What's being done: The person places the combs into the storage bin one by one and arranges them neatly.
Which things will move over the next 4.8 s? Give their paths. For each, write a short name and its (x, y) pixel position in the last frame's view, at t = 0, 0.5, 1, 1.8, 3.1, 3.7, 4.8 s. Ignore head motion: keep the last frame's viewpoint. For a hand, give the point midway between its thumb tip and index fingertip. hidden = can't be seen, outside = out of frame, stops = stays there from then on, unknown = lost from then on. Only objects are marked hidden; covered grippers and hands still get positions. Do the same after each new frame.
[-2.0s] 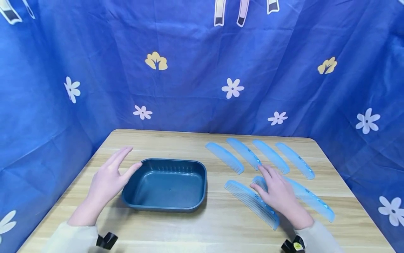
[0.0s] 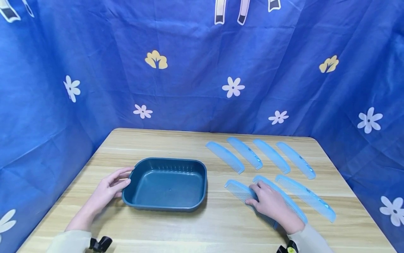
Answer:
translucent blue comb: (252, 199) (252, 198) (253, 200) (253, 203) (241, 189) (230, 182) (204, 168)
right hand: (237, 196) (236, 196) (236, 196) (236, 189) (228, 177) (218, 170) (193, 157)

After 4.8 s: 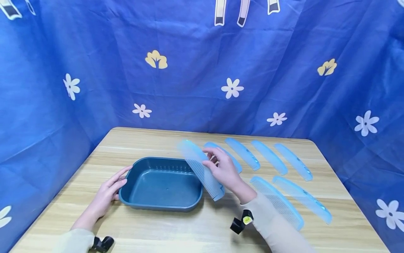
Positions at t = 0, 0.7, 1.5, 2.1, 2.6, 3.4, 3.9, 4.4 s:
translucent blue comb: (202, 168) (179, 166) (167, 180) (163, 191) (163, 196) stops
right hand: (191, 157) (168, 155) (155, 173) (148, 184) (148, 188) (159, 179) (165, 172) (177, 164)

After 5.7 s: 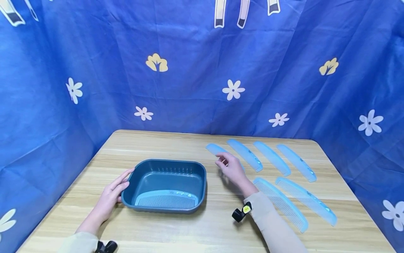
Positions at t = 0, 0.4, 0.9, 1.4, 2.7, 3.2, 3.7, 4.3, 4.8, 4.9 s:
right hand: (205, 159) (210, 157) (216, 154) (217, 155) (216, 156) (217, 154) (217, 152) (215, 151) (212, 151) (211, 151)

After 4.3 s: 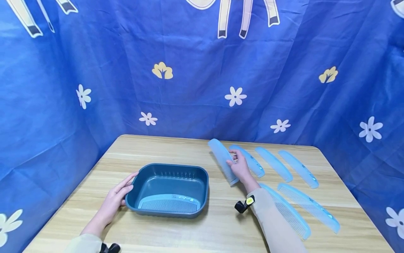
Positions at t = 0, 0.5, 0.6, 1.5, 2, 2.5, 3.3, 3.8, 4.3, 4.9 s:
translucent blue comb: (224, 161) (221, 159) (219, 159) (209, 154) (200, 154) (189, 158) (177, 172) (175, 182) (172, 186) (172, 186)
right hand: (217, 156) (214, 155) (213, 155) (204, 152) (194, 152) (183, 156) (169, 170) (165, 179) (167, 176) (174, 165)

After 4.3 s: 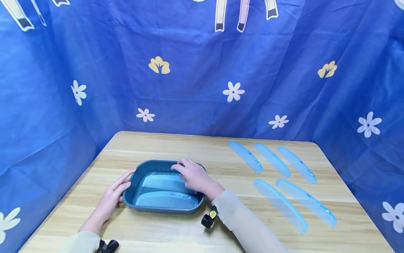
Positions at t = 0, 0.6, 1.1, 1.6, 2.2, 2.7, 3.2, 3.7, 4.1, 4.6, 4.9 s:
right hand: (164, 173) (171, 162) (179, 158) (191, 156) (201, 158) (208, 161) (214, 164) (223, 170) (229, 172) (237, 177) (243, 178)

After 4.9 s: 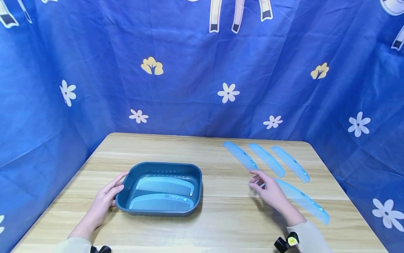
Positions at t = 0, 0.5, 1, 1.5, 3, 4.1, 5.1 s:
translucent blue comb: (279, 203) (279, 203) (279, 203) (279, 203) (277, 206) (278, 209) (272, 196)
right hand: (239, 179) (250, 182) (261, 186) (266, 192) (264, 199) (266, 197) (264, 185)

